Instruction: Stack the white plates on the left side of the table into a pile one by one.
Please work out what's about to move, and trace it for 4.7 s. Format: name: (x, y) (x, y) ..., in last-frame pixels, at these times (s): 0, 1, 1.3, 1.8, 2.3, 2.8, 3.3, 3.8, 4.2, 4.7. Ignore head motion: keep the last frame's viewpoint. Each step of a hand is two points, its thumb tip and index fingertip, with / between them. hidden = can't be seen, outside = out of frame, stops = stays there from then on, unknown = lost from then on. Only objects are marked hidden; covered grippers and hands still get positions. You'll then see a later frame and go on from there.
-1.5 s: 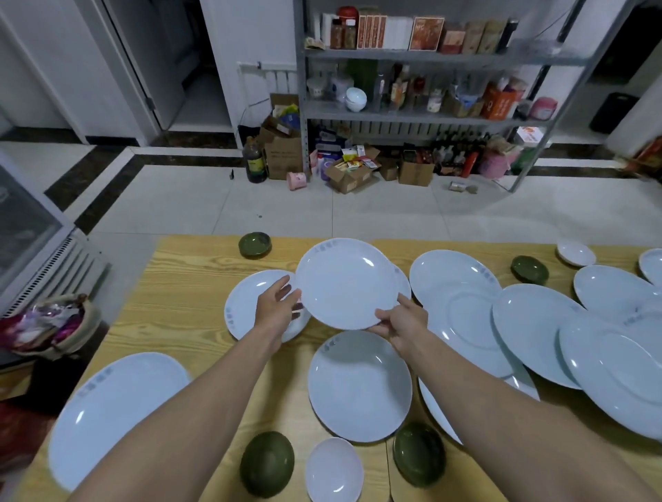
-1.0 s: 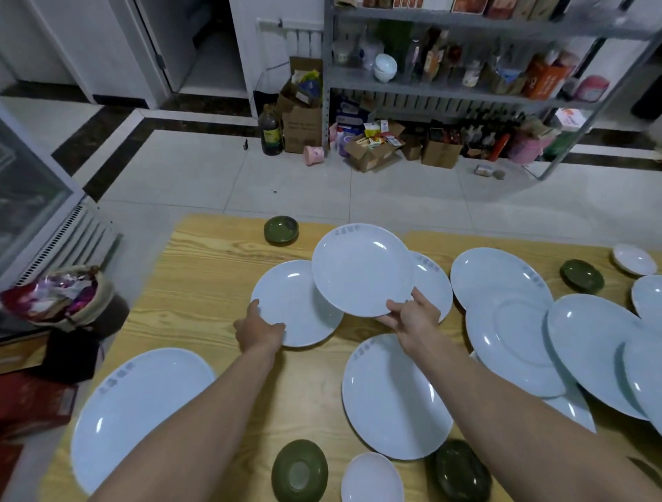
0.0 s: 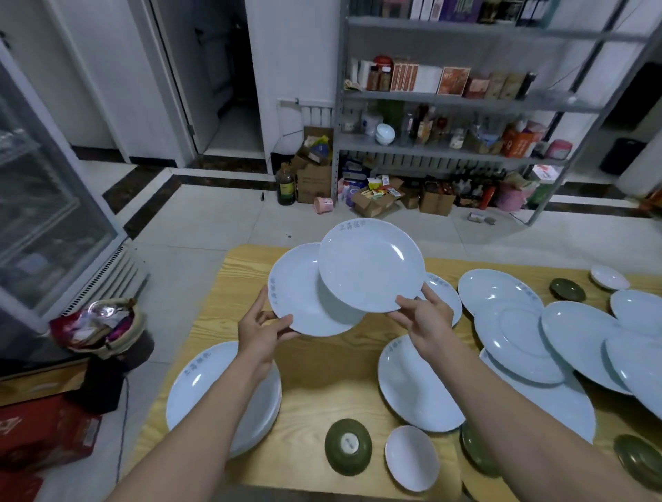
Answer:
round white plate with grey lettering: (371, 265) (299, 350) (290, 363) (249, 379) (237, 390) (235, 389) (223, 387) stops
round white plate with grey lettering: (313, 290) (214, 396) (209, 397) (199, 401) (204, 404) hidden hidden hidden hidden hidden
left hand: (294, 321)/(266, 289) (192, 435)/(162, 395) (187, 434)/(165, 394) (172, 425)/(162, 390) (168, 425)/(167, 384) (171, 425)/(163, 386) (208, 411)/(209, 368) (349, 412)/(345, 361) (398, 392)/(390, 354) (386, 382)/(385, 356)
right hand: (393, 300)/(409, 280) (311, 405)/(346, 370) (295, 418)/(331, 382) (250, 429)/(288, 395) (242, 431)/(276, 401) (243, 427)/(270, 401) (242, 423)/(271, 363) (362, 416)/(384, 357) (435, 387)/(460, 362) (459, 387)/(466, 373)

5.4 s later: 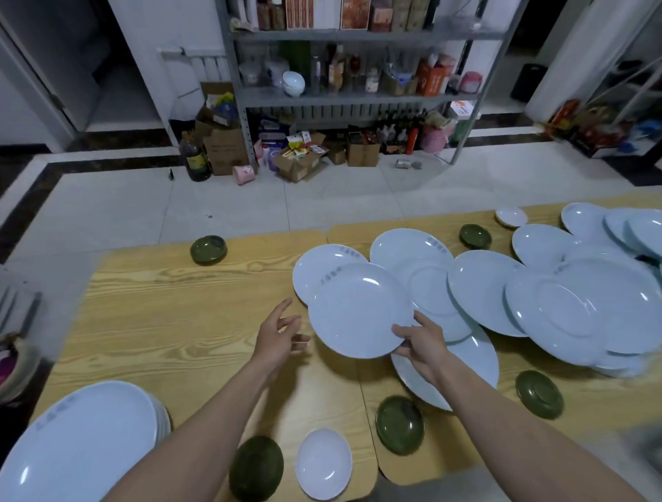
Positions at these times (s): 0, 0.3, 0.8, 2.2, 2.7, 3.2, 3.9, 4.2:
round white plate with grey lettering: (361, 309) (396, 279) (388, 261) (239, 335) (164, 393) (148, 420) (97, 448) (96, 443)
round white plate with grey lettering: (326, 269) (326, 269) (328, 277) (95, 419) (29, 485) (49, 476) (64, 473) hidden
left hand: (298, 322)/(289, 299) (305, 312)/(293, 289) (316, 301)/(292, 273) (71, 494)/(7, 461) outside outside outside outside
right hand: (390, 329)/(398, 308) (414, 308)/(426, 290) (401, 289)/(416, 276) (274, 385)/(300, 341) (180, 453)/(227, 402) (158, 484)/(206, 433) (107, 498)/(155, 445) (113, 483)/(153, 436)

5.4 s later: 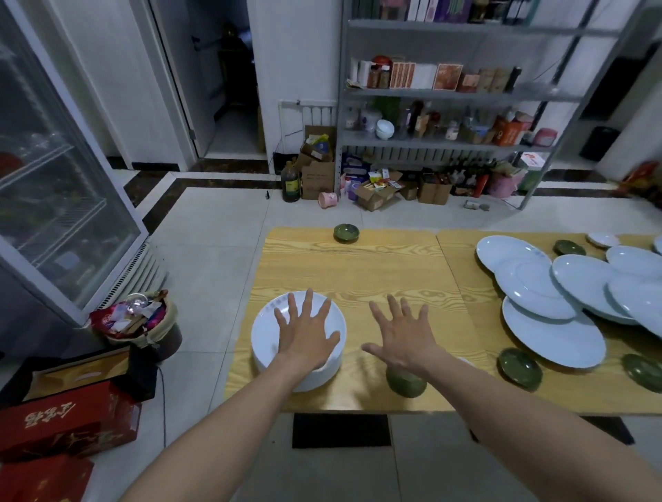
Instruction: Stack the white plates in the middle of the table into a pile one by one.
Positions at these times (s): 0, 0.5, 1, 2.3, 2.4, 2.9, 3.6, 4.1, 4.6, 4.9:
large white plate with grey lettering: (638, 302) (638, 302) (638, 302) (638, 302) (638, 302) (651, 315) (657, 300) outside outside outside
left hand: (337, 327)/(326, 294) (460, 310)/(446, 274) (556, 293)/(541, 262) (657, 291)/(620, 276) (655, 292)/(618, 278) (647, 293)/(613, 288) (656, 279)/(626, 280) outside outside outside
right hand: (361, 340)/(372, 297) (484, 317)/(498, 279) (575, 298)/(589, 268) outside outside outside outside outside outside outside

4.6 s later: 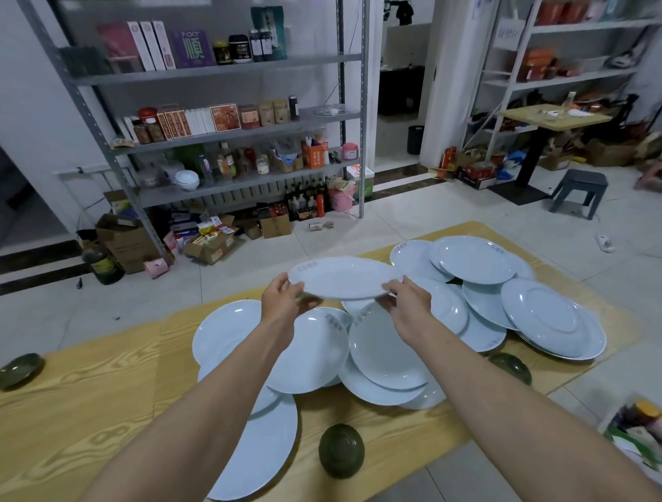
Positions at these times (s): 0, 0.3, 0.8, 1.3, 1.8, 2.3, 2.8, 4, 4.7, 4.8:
large white plate with grey lettering: (344, 277) (353, 287) (398, 281) (417, 284) (418, 292) (424, 292) (423, 284) (298, 289) outside outside
large white plate with grey lettering: (390, 348) (390, 348) (390, 348) (390, 348) (403, 352) (401, 349) (408, 340) (266, 352) outside outside
left hand: (301, 285)/(295, 275) (310, 308)/(297, 282) (353, 310)/(334, 286) (372, 359)/(356, 338) (379, 374)/(357, 354) (381, 382)/(362, 364) (382, 366)/(362, 346) (251, 385)/(214, 364) outside outside
right hand: (380, 287)/(388, 274) (386, 314)/(386, 298) (423, 320)/(428, 299) (442, 320)/(446, 299) (445, 326)/(446, 305) (450, 324)/(453, 303) (447, 317)/(449, 299) (332, 329)/(333, 301) (56, 416)/(64, 386) (28, 413)/(40, 384)

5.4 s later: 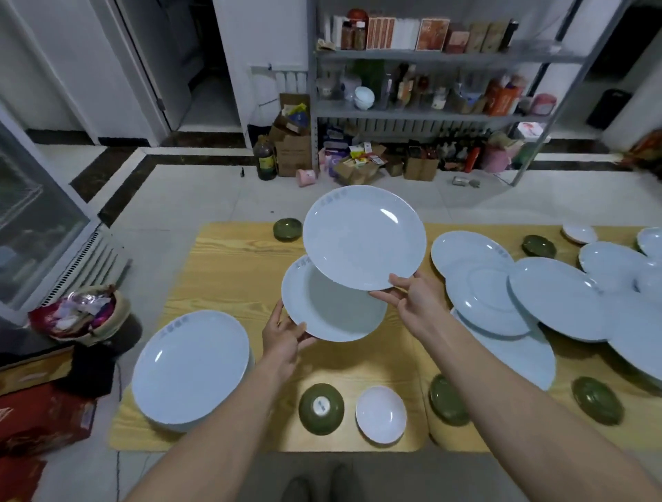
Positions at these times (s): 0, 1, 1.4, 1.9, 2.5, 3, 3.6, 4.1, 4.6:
large white plate with grey lettering: (364, 237) (343, 309) (338, 313) (336, 311) (335, 313) (331, 309) stops
large white plate with grey lettering: (333, 299) (333, 313) (330, 317) (331, 315) (331, 315) hidden hidden hidden hidden
left hand: (306, 326)/(284, 301) (300, 328)/(292, 312) (296, 334)/(290, 316) (295, 331)/(289, 315) (298, 335)/(294, 315) (340, 299)/(335, 263) (495, 311)/(497, 269) (609, 326)/(603, 287) (551, 300)/(533, 276)
right hand: (387, 281)/(393, 263) (360, 339)/(366, 325) (356, 339)/(368, 328) (352, 343)/(360, 333) (357, 345)/(365, 344) (357, 318)/(372, 271) (514, 324)/(547, 280) (643, 355)/outside (632, 320)/(638, 309)

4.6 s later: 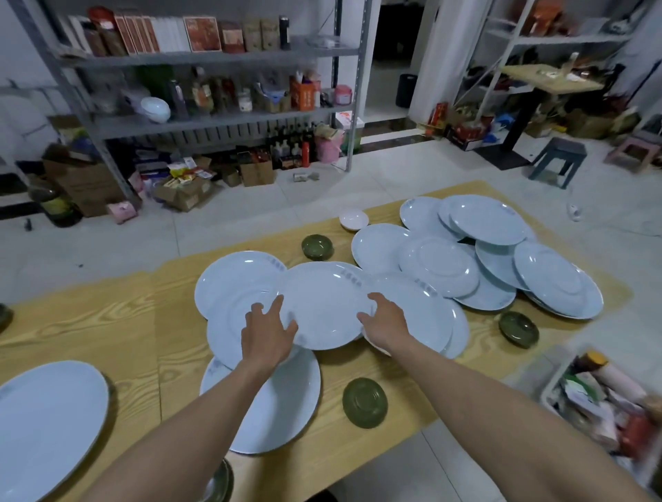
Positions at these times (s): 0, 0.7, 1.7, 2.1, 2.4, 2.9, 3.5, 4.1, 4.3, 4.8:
large white plate with grey lettering: (323, 304) (321, 304) (402, 255) (431, 262) (430, 260) (408, 248) (270, 309) (92, 372) (67, 361) (40, 376)
large white plate with grey lettering: (410, 313) (410, 313) (410, 313) (399, 319) (400, 319) (380, 308) (234, 399) outside outside outside
left hand: (292, 316)/(277, 293) (286, 317)/(268, 296) (356, 311)/(337, 290) (388, 336)/(355, 318) (390, 343)/(357, 316) (381, 341)/(334, 315) (216, 475)/(140, 451) outside outside outside
right hand: (359, 312)/(370, 294) (363, 313)/(367, 291) (435, 282)/(440, 265) (467, 295)/(471, 277) (469, 288)/(472, 269) (458, 278)/(457, 249) (337, 349)/(344, 303) (155, 414)/(179, 354) (121, 397)/(149, 343) (80, 405)/(113, 357)

